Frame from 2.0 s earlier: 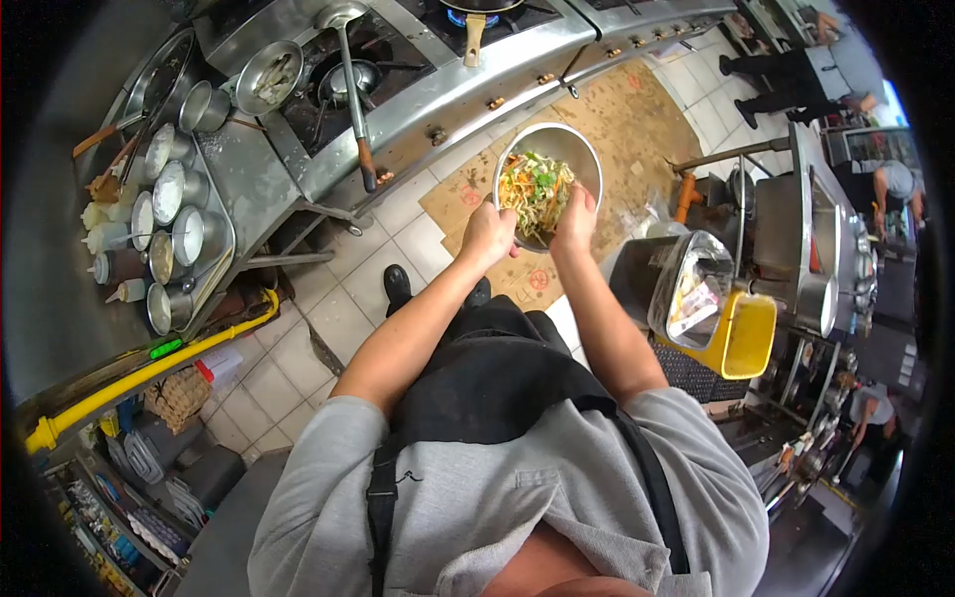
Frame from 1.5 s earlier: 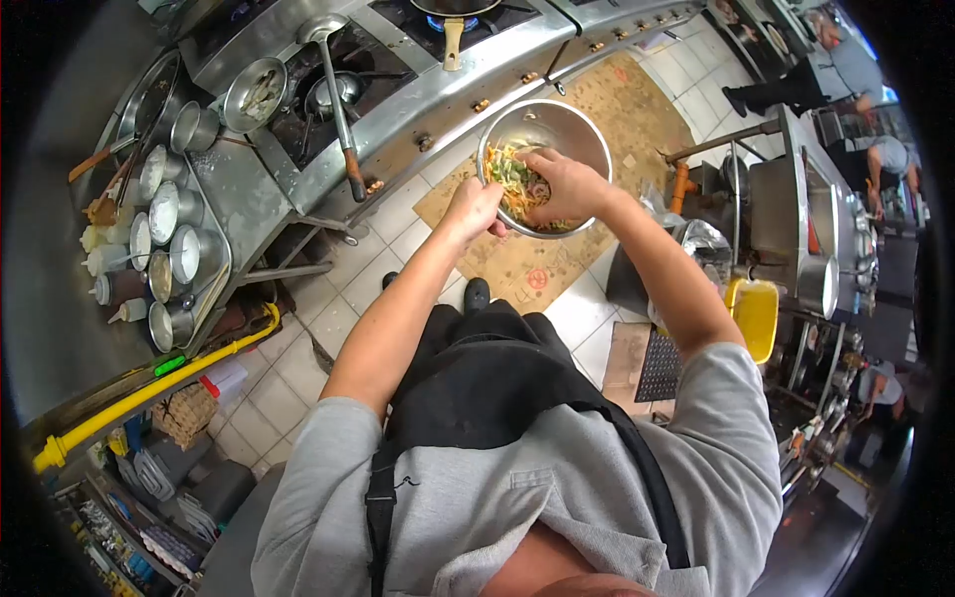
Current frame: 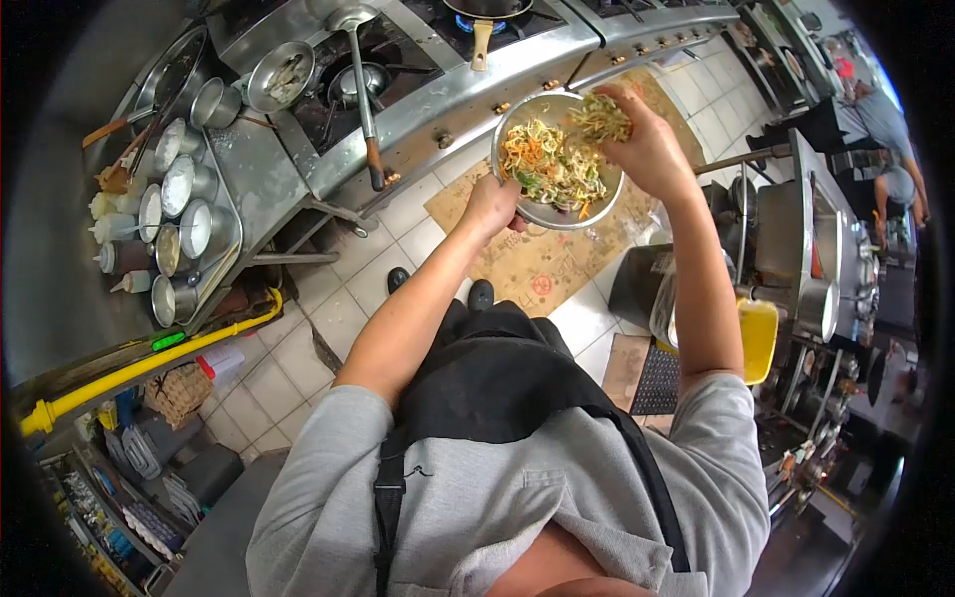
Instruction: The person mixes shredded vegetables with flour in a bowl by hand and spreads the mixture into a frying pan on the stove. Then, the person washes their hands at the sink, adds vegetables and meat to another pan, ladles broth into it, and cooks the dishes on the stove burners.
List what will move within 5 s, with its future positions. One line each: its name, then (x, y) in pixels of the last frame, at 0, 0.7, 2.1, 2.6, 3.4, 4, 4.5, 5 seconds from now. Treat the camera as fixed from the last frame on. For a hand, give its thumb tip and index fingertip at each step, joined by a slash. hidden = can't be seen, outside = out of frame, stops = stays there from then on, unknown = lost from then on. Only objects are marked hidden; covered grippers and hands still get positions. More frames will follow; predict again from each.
steel mixing bowl: (558, 160) (550, 165) (553, 161) (549, 169) (538, 164) (282, 299) (197, 365) (200, 382)
shredded vegetable mixture: (557, 161) (546, 174) (533, 162) (540, 175) (529, 170) (282, 306) (198, 368) (200, 385)
small metal spoon: hidden hidden hidden hidden hidden (153, 247) (138, 268) (97, 336)
left hand: (513, 180)/(524, 192) (508, 185)/(520, 199) (508, 186)/(519, 198) (504, 191)/(516, 206) (498, 185)/(510, 191) (274, 351)/(290, 348) (206, 409)/(214, 403) (210, 422)/(214, 411)
right hand: (599, 138)/(599, 88) (567, 143)/(576, 127) (556, 158)/(548, 122) (577, 149)/(567, 131) (692, 114)/(701, 94) (272, 130)/(281, 109) (165, 245)/(166, 240) (139, 298)/(146, 285)

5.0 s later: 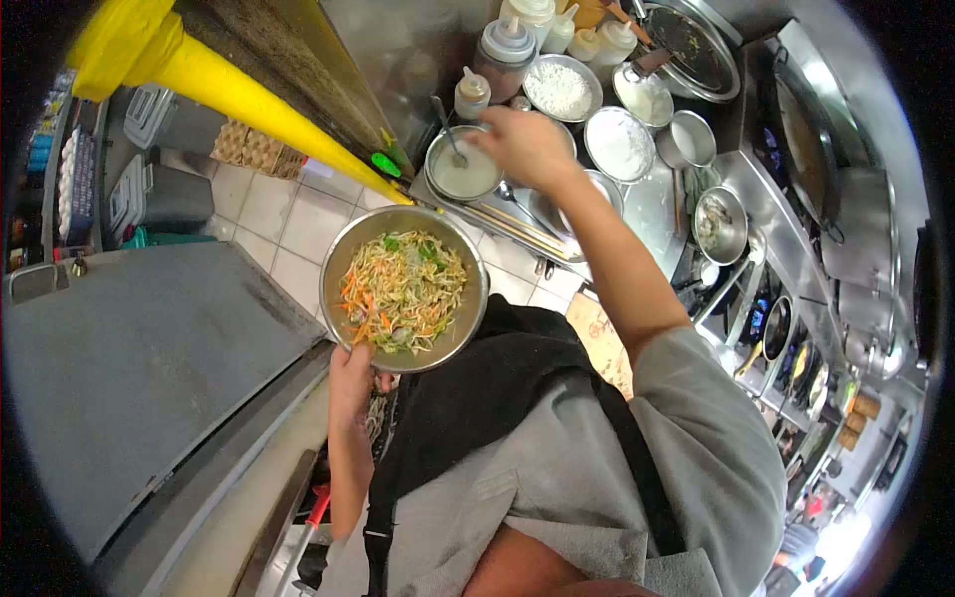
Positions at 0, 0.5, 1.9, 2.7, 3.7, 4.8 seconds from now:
steel mixing bowl: (404, 288) (404, 282) (504, 216) (514, 198) (528, 176) (535, 162)
shredded vegetable mixture: (401, 291) (404, 285) (499, 221) (508, 206) (523, 185) (528, 172)
metal flour spoon: hidden (632, 138) (595, 108) (612, 110) (614, 105) (614, 94)
left hand: (370, 339)/(386, 334) (373, 333)/(386, 325) (454, 252)/(470, 261) (468, 234)/(483, 241) (482, 208)/(498, 219) (487, 194)/(505, 206)
right hand: (478, 129)/(492, 129) (626, 117)/(625, 123) (638, 110)/(622, 106) (619, 100)/(604, 98) (625, 93)/(609, 93) (658, 101)/(637, 97)

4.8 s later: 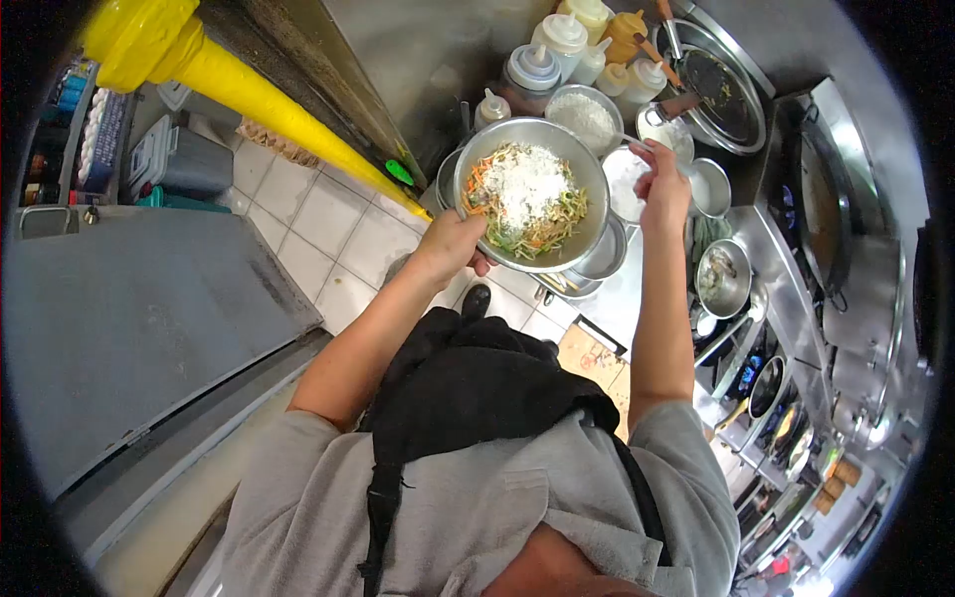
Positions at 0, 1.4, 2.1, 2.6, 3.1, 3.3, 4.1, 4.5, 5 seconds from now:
steel mixing bowl: (531, 194) (537, 186) (545, 181) (554, 267) (668, 422) (661, 482) (691, 528) (695, 519) (673, 534)
shredded vegetable mixture: (524, 203) (531, 196) (538, 190) (547, 273) (658, 423) (654, 481) (695, 523) (698, 515) (673, 527)
metal flour spoon: (618, 136) (611, 126) (644, 138) (619, 123) hidden hidden hidden hidden hidden
left hand: (482, 219)/(498, 232) (491, 206)/(505, 221) (496, 203)/(510, 221) (491, 293)/(501, 305) (640, 414)/(635, 424) (644, 469)/(635, 477) (690, 511)/(679, 515) (699, 504)/(689, 507) (678, 521)/(669, 523)
right hand: (663, 146)/(644, 140) (618, 117)/(613, 118) (656, 143)/(650, 132) (645, 228)/(638, 220) (682, 421)/(689, 414) (676, 471)/(675, 467) (687, 527)/(708, 531) (702, 506)/(704, 506) (687, 527)/(684, 518)

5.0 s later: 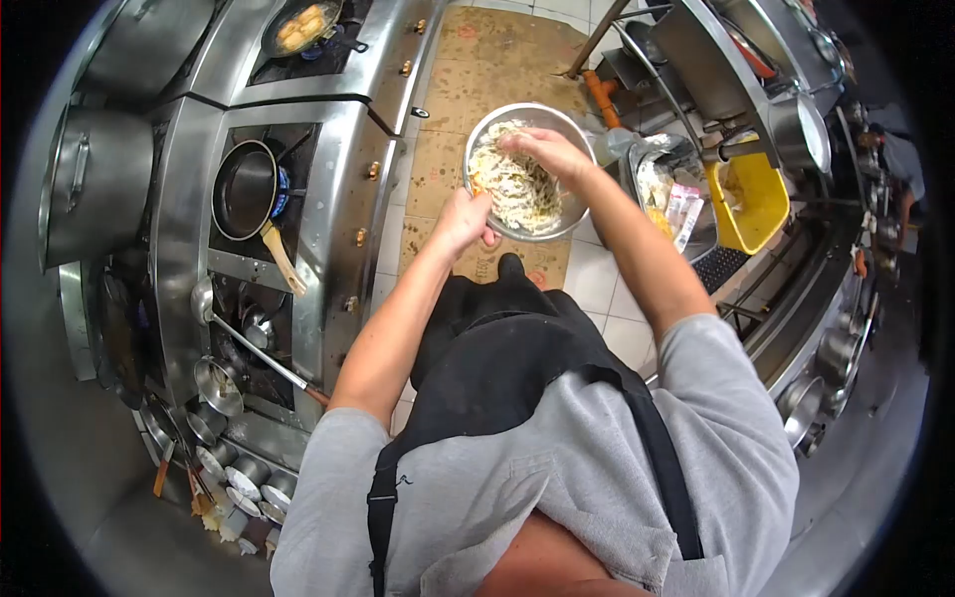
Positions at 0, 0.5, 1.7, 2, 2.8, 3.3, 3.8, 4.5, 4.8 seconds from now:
steel mixing bowl: (530, 172) (531, 114) (467, 130) (493, 161) (503, 155) (480, 131) (489, 129) (486, 157) (501, 174)
shredded vegetable mixture: (515, 179) (518, 109) (441, 130) (488, 175) (477, 163) (477, 138) (485, 135) (483, 163) (496, 182)
left hand: (489, 194)/(502, 209) (494, 145)/(514, 156) (446, 174)/(466, 179) (460, 197)/(478, 209) (468, 193)/(487, 203) (450, 177)/(468, 182) (458, 173)/(478, 179) (461, 195)/(479, 207) (474, 205)/(488, 217)
right hand: (507, 143)/(504, 139) (538, 129)/(519, 100) (472, 126)/(447, 87) (452, 145)/(448, 126) (492, 197)/(474, 148) (503, 83)/(481, 32) (464, 150)/(437, 116) (488, 132)/(509, 115) (478, 133)/(487, 137)

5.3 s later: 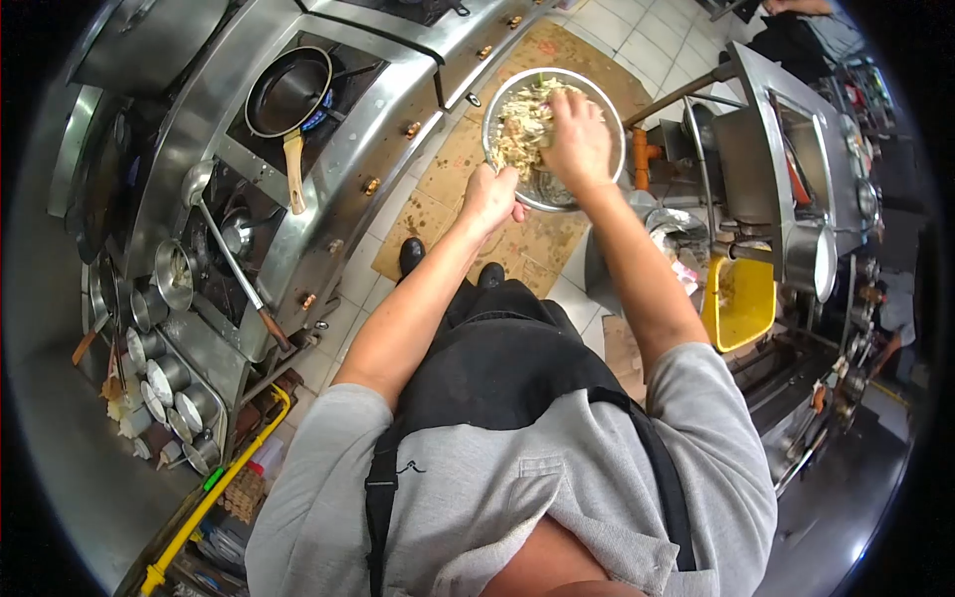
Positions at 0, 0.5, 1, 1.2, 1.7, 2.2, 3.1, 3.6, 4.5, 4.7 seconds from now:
steel mixing bowl: (554, 139) (549, 196) (546, 159) (549, 141) (548, 178) (557, 141) (557, 136) (555, 152) (538, 144) (545, 158)
shredded vegetable mixture: (534, 130) (537, 199) (522, 155) (543, 141) (532, 176) (533, 134) (558, 134) (558, 151) (527, 146) (534, 157)
left hand: (516, 170)/(527, 186) (512, 212)/(519, 222) (502, 183)/(514, 198) (508, 162)/(519, 177) (507, 194)/(515, 203) (512, 163)/(521, 176) (513, 157)/(523, 174) (512, 168)/(521, 183) (497, 167)/(507, 180) (502, 181)/(510, 188)
right hand: (550, 138)/(551, 98) (542, 139)/(540, 148) (527, 174)/(520, 133) (539, 150)/(540, 122) (549, 152)/(552, 161) (532, 168)/(538, 120) (526, 153)/(518, 117) (527, 175)/(526, 157) (532, 141)/(552, 106) (541, 140)/(549, 133)

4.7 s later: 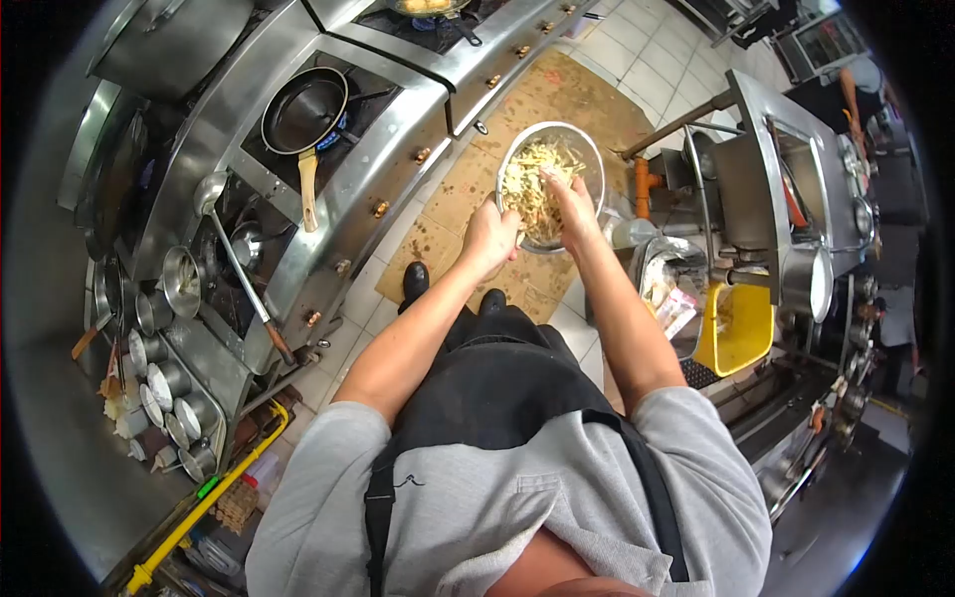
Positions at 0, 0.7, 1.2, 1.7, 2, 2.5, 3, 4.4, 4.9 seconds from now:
steel mixing bowl: (551, 187) (551, 175) (554, 174) (530, 168) (528, 161) (531, 169) (537, 172) (495, 154) (514, 169)
shredded vegetable mixture: (540, 185) (538, 165) (548, 169) (525, 163) (525, 159) (525, 163) (528, 167) (487, 160) (509, 167)
left hand: (510, 208)/(516, 214) (510, 199)/(520, 212) (509, 198)/(520, 212) (490, 196)/(498, 210) (487, 190)/(500, 188) (490, 202)/(502, 212) (491, 199)/(501, 212) (456, 187)/(473, 195) (481, 193)/(494, 202)
right hand: (547, 169)/(554, 162) (567, 165)/(569, 128) (531, 176)/(524, 138) (560, 143)/(561, 83) (554, 140)/(549, 83) (561, 157)/(546, 123) (553, 143)/(532, 114) (528, 112)/(507, 79) (535, 137)/(524, 106)

